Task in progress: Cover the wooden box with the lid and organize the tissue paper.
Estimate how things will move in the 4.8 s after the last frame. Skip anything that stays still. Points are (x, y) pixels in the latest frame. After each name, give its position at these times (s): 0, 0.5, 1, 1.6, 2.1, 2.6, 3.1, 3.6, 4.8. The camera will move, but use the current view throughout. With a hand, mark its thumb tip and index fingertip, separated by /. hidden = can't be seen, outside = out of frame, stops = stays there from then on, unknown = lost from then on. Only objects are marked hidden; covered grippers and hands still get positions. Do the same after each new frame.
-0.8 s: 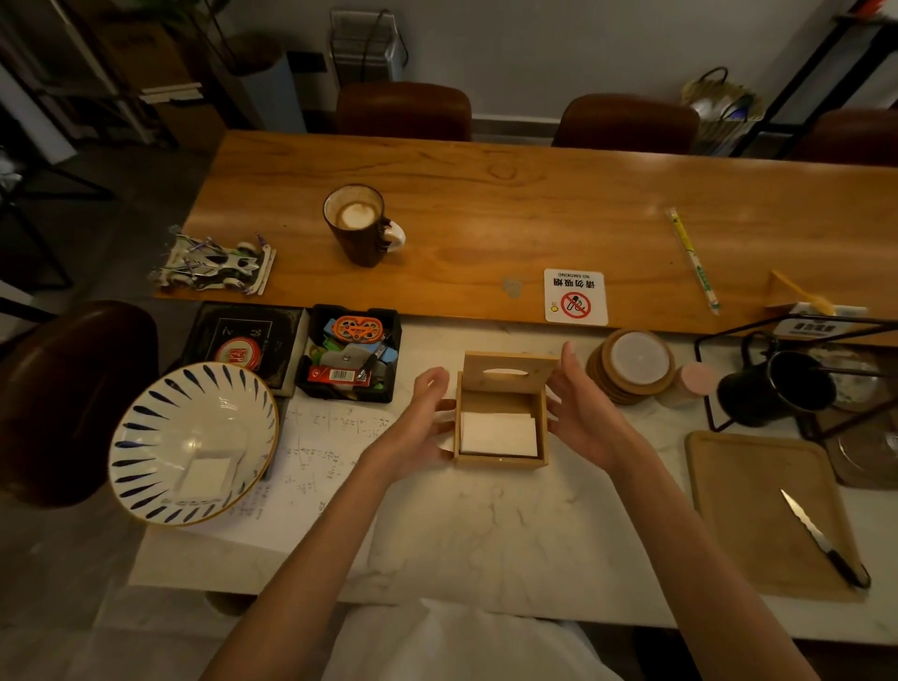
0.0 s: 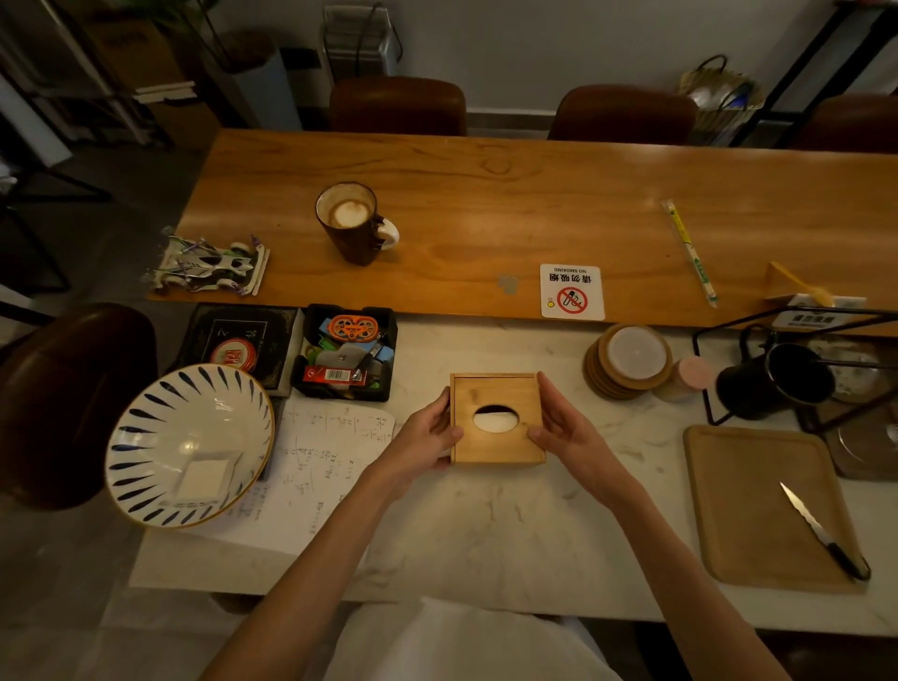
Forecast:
left hand: (461, 427)/(456, 383) (460, 430)/(457, 384) (458, 430)/(456, 384) (459, 433)/(458, 387) (458, 431)/(452, 387) (457, 429)/(447, 382) (481, 417)/(479, 399) (483, 411)/(480, 404) (482, 410)/(479, 408)
right hand: (529, 435)/(538, 380) (483, 410)/(478, 410) (491, 409)/(489, 414) (490, 408)/(490, 410) (510, 418)/(509, 416) (495, 409)/(498, 405) (506, 407)/(509, 403) (512, 410)/(512, 407) (513, 412)/(514, 409)

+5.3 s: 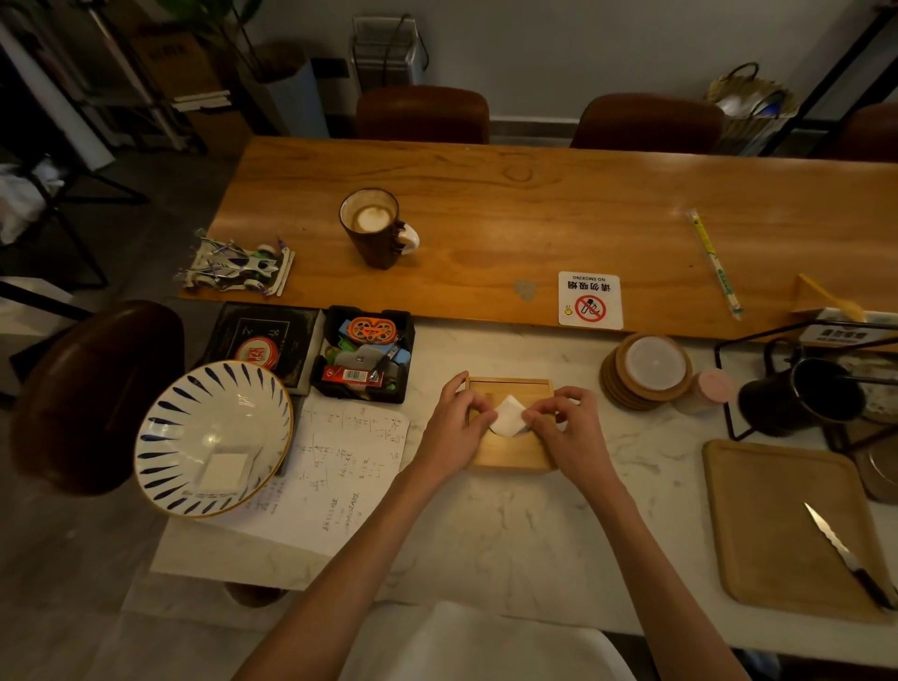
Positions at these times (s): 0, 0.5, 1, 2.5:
wooden tissue box with slotted lid: (509, 427) (509, 424) (515, 355) (515, 358)
white tissue paper: (508, 417) (515, 344) stops
left hand: (493, 411)/(489, 414) (462, 418)/(472, 400) (467, 337)/(489, 332) (503, 386)/(477, 334)
right hand: (526, 415)/(529, 412) (566, 413)/(535, 398) (574, 339)/(536, 332) (532, 402)/(563, 348)

